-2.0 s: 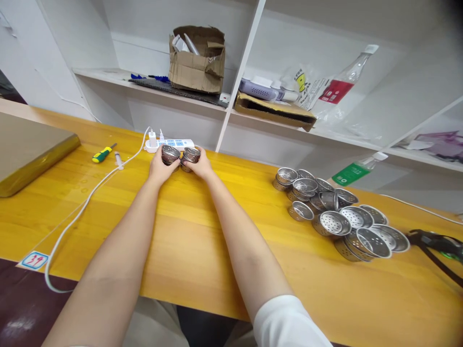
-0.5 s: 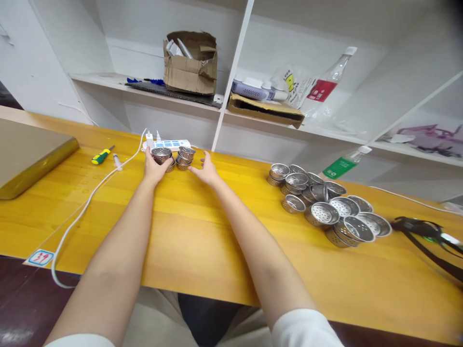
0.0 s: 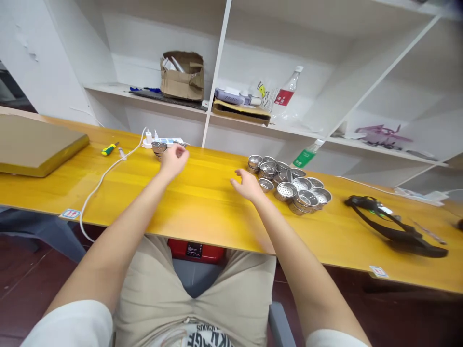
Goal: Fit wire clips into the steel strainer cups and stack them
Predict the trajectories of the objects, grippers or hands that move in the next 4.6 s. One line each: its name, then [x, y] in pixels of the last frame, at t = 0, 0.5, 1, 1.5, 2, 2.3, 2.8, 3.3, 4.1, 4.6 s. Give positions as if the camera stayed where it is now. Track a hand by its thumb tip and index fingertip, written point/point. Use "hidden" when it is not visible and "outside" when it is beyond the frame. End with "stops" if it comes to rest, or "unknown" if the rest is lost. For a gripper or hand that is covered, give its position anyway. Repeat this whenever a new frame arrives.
steel strainer cup: [266, 185] [265, 183] [206, 180] [214, 179] [208, 180] [213, 187] stops
left hand: [186, 155]/[184, 154] [211, 188]/[213, 189] [204, 190]/[208, 171] [210, 185]/[216, 172] [210, 188]/[210, 171] [213, 195]/[218, 178] [212, 194]/[214, 176] [209, 195]/[216, 175] [209, 194]/[215, 179] [210, 193]/[211, 178]
right hand: [233, 180]/[235, 172] [262, 189]/[262, 187] [204, 185]/[203, 184] [208, 186]/[209, 186] [215, 181]/[216, 177] [215, 182]/[215, 180] [215, 182]/[212, 182] [210, 182]/[212, 192] [211, 182]/[218, 192] [221, 170]/[224, 186]

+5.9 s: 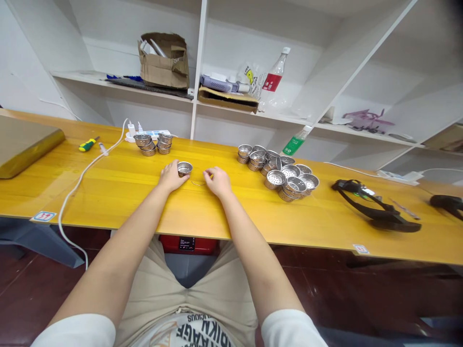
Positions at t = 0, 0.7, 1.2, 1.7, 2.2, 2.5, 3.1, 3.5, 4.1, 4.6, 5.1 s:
steel strainer cup: [276, 177] [275, 176] [253, 169] [209, 164] [197, 170] [198, 172] [198, 176] [198, 176] [180, 159] stops
left hand: [189, 176]/[180, 162] [188, 177]/[180, 159] [188, 176]/[180, 160] [195, 180]/[196, 156] [197, 178]/[200, 163] [199, 180]/[201, 163] [200, 183]/[204, 172] [203, 184]/[203, 170] [189, 165]/[177, 152] stops
right hand: [206, 173]/[205, 173] [259, 176]/[266, 173] [247, 171]/[246, 171] [207, 171]/[206, 170] [198, 173]/[201, 176] [199, 173]/[205, 181] [196, 176]/[206, 184] [200, 168]/[207, 180] [204, 174]/[205, 179] stops

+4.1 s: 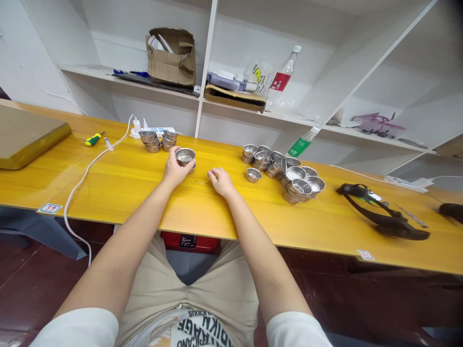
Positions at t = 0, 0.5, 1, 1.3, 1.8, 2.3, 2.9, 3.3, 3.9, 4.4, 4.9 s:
steel strainer cup: [253, 174] [253, 174] [253, 174] [253, 174] [254, 172] [240, 165] [220, 160] [206, 162] [204, 165] [206, 170] [207, 172]
left hand: [193, 163]/[182, 149] [193, 166]/[183, 151] [193, 165]/[184, 152] [194, 166]/[185, 152] [194, 167]/[189, 158] [194, 168]/[189, 156] [201, 172]/[199, 150] [202, 172]/[203, 152] [201, 172]/[207, 156] [201, 178]/[211, 162] [203, 180]/[213, 162]
right hand: [208, 172]/[208, 177] [205, 176]/[205, 181] [207, 175]/[206, 179] [207, 174]/[207, 179] [249, 176]/[251, 172] [235, 169]/[234, 167] [215, 169]/[213, 165] [202, 172]/[202, 170] [207, 163]/[207, 167] [210, 159]/[216, 174] [210, 161]/[219, 175]

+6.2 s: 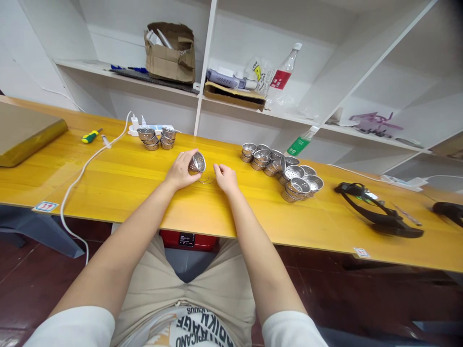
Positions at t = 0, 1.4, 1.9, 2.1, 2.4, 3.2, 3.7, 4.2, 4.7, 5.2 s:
steel strainer cup: [197, 163] [186, 153] [186, 155] [186, 155] [185, 154] [185, 150] stops
steel strainer cup: [300, 185] [300, 185] [300, 185] [300, 185] [300, 185] [276, 175] [253, 161] [202, 158] [200, 164] [202, 168]
left hand: [199, 172]/[198, 151] [192, 159]/[182, 145] [192, 161]/[180, 145] [194, 166]/[178, 144] [188, 168]/[175, 147] [183, 166]/[175, 149] [182, 164]/[180, 161] [197, 175]/[201, 154] [198, 173]/[201, 157] [197, 173]/[206, 159]
right hand: [213, 163]/[218, 175] [208, 177]/[208, 180] [208, 177]/[208, 180] [214, 172]/[214, 172] [259, 167]/[264, 163] [270, 180]/[269, 179] [247, 167]/[246, 165] [199, 169]/[197, 168] [200, 164]/[204, 163] [207, 161]/[211, 171]

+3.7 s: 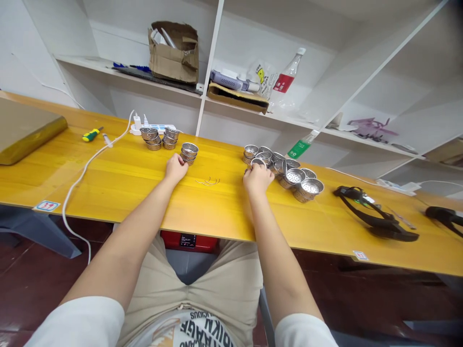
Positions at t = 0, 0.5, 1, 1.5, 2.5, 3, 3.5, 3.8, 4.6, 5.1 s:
steel strainer cup: [258, 164] [208, 160] [205, 166] [207, 169] [207, 169] [200, 165] [198, 162] [192, 160] [183, 164] [182, 162]
left hand: [185, 165]/[183, 162] [201, 176]/[206, 155] [201, 174]/[205, 158] [201, 175]/[210, 161] [201, 175]/[210, 161] [200, 173]/[198, 154] [199, 169]/[194, 152] [194, 166]/[188, 150] [188, 170]/[178, 154] [185, 164]/[174, 144]
right hand: [251, 169]/[250, 167] [203, 170]/[200, 169] [205, 165]/[208, 164] [212, 162]/[216, 172] [215, 161]/[219, 174] [217, 166]/[218, 177] [210, 177]/[212, 180] [210, 177]/[211, 181] [235, 168]/[239, 163] [245, 175]/[252, 171]

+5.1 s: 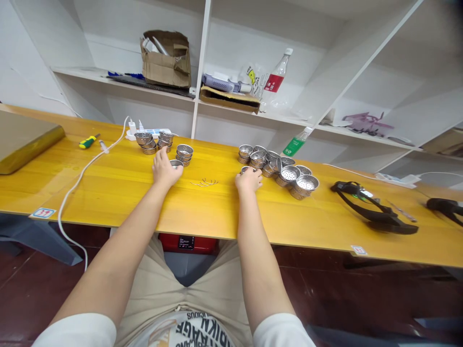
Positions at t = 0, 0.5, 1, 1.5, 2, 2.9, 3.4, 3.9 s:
steel strainer cup: [247, 172] [244, 159] [198, 167] [195, 172] [199, 173] [200, 177] [201, 179] [196, 170]
left hand: [179, 167]/[168, 147] [186, 169]/[187, 154] [199, 177]/[199, 160] [197, 182]/[201, 163] [198, 181]/[204, 164] [199, 183]/[207, 169] [201, 185]/[207, 170] [199, 177]/[197, 160]
right hand: [240, 175]/[246, 170] [237, 162]/[235, 161] [196, 175]/[196, 177] [200, 179]/[200, 181] [197, 171]/[200, 175] [200, 167]/[206, 179] [200, 168]/[211, 179] [219, 153]/[221, 171]

